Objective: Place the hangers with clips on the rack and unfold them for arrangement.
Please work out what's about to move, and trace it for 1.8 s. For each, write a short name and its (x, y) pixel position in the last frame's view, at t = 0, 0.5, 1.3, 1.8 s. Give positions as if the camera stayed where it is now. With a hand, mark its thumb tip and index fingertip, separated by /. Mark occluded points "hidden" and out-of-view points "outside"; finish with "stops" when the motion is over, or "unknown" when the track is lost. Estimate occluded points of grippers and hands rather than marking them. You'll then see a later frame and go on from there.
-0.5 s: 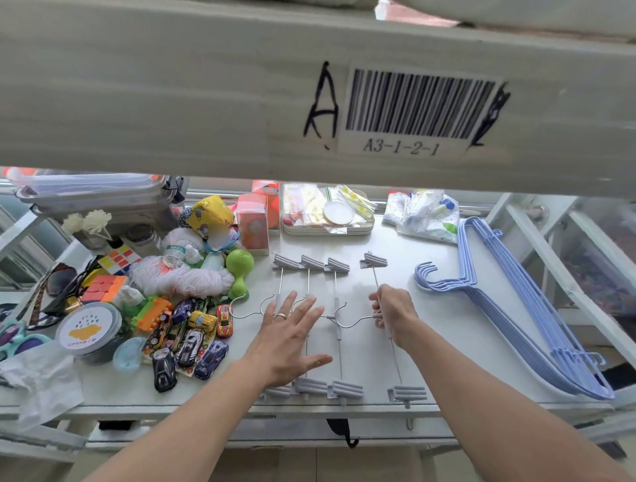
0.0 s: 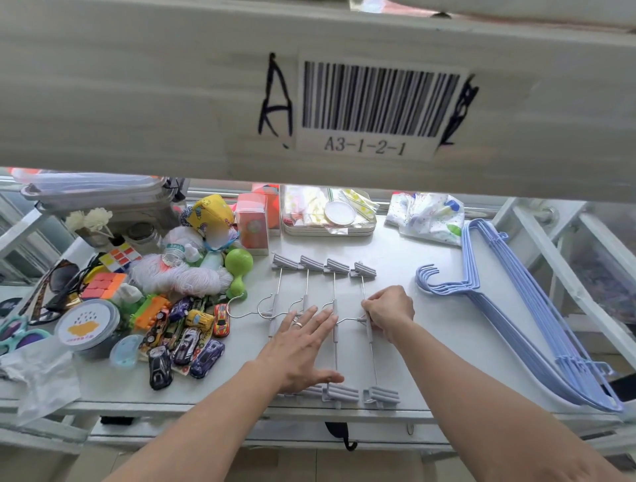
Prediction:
left hand: (344, 375)/(336, 311) (343, 356)/(334, 308) (284, 400)/(296, 377) (298, 386)/(303, 374)
right hand: (364, 303)/(365, 304) (361, 295)/(367, 308) (360, 396)/(354, 386) (363, 384)/(359, 382)

